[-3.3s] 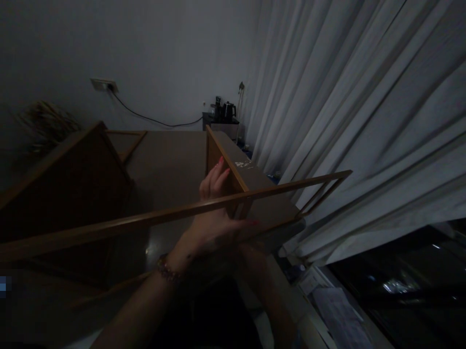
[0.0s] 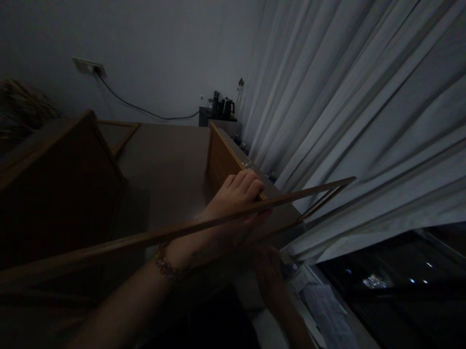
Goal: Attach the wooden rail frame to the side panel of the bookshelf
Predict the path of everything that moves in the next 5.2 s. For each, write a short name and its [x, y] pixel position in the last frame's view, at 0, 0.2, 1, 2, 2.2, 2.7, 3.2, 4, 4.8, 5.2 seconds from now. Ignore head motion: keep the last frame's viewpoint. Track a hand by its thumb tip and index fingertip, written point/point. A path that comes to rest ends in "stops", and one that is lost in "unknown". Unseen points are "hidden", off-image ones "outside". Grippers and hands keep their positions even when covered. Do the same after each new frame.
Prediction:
right hand: [259, 262]/[253, 254] [266, 257]/[259, 263] [244, 265]/[237, 261] [240, 274]/[231, 269] [240, 275]/[231, 269] [242, 272]/[231, 264] [235, 277]/[227, 277] [250, 265]/[245, 267] [243, 272]/[239, 273] [246, 271]/[244, 270]

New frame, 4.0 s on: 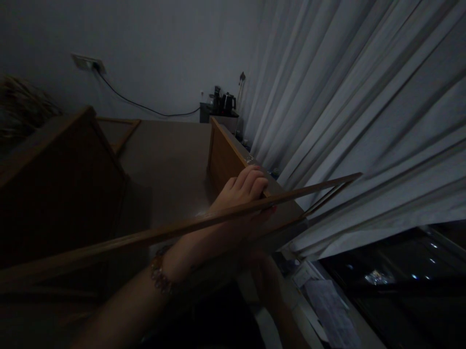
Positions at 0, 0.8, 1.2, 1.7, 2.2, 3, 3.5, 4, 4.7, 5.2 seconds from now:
right hand: [253, 262]/[248, 263] [246, 268]/[242, 269] [249, 267]/[247, 266] [245, 263]/[237, 274] [245, 262]/[243, 259] [241, 273]/[234, 258] [243, 270]/[235, 261] [248, 268]/[242, 264] [245, 274]/[235, 266] [246, 267]/[240, 262]

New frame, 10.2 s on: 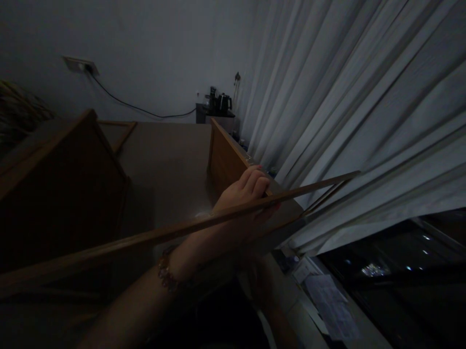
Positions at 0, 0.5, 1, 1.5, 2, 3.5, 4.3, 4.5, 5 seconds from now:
right hand: [249, 264]/[243, 260] [248, 266]/[246, 264] [249, 261]/[239, 274] [250, 262]/[247, 256] [243, 268]/[238, 260] [251, 263]/[250, 265] [246, 262]/[244, 258] [243, 267]/[237, 266] [244, 270]/[236, 261]

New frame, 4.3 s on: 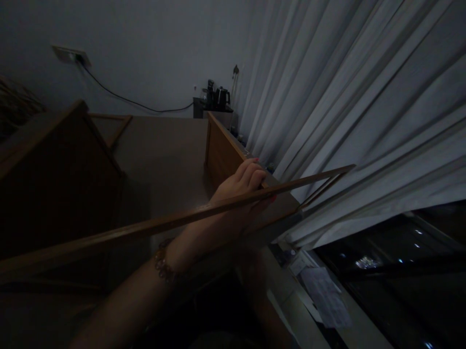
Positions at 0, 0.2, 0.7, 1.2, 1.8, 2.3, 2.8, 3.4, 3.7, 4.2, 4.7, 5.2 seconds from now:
left hand: [275, 199]/[267, 184] [275, 199]/[267, 185] [274, 199]/[268, 185] [275, 199]/[267, 185] [276, 199]/[267, 186] [274, 198]/[268, 185] [274, 199]/[267, 185] [269, 208]/[266, 184] stops
right hand: [243, 255]/[240, 251] [240, 259]/[234, 258] [241, 262]/[233, 254] [248, 254]/[242, 252] [245, 256]/[244, 256] [244, 256]/[240, 262] [244, 257]/[236, 257] [239, 261]/[234, 251] [242, 264]/[236, 247] [240, 262]/[234, 261] [246, 257]/[241, 256] [241, 256]/[242, 262]

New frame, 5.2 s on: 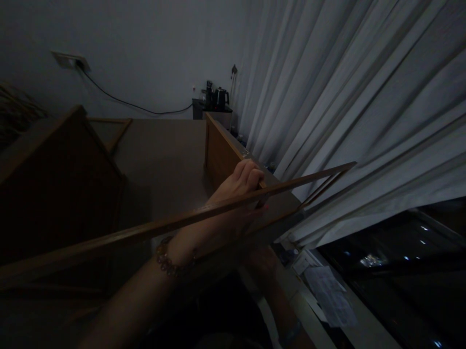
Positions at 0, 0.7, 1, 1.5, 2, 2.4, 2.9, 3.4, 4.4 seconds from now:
wooden shelf panel: [221, 159] [222, 159] [221, 159] [221, 159] [222, 160] [222, 160] [222, 160] [221, 160] [229, 171]
left hand: [268, 205]/[265, 184] [268, 205]/[265, 184] [267, 205]/[265, 184] [268, 205]/[264, 184] [268, 205]/[264, 184] [268, 206]/[264, 183] [268, 206]/[265, 183] [267, 206]/[264, 182] [193, 236]/[194, 233]
right hand: [243, 256]/[244, 263] [248, 256]/[233, 265] [249, 256]/[234, 266] [246, 252]/[232, 269] [245, 253]/[233, 271] [244, 256]/[237, 268] [242, 257]/[234, 267] [243, 259]/[234, 270] [243, 268]/[234, 261]

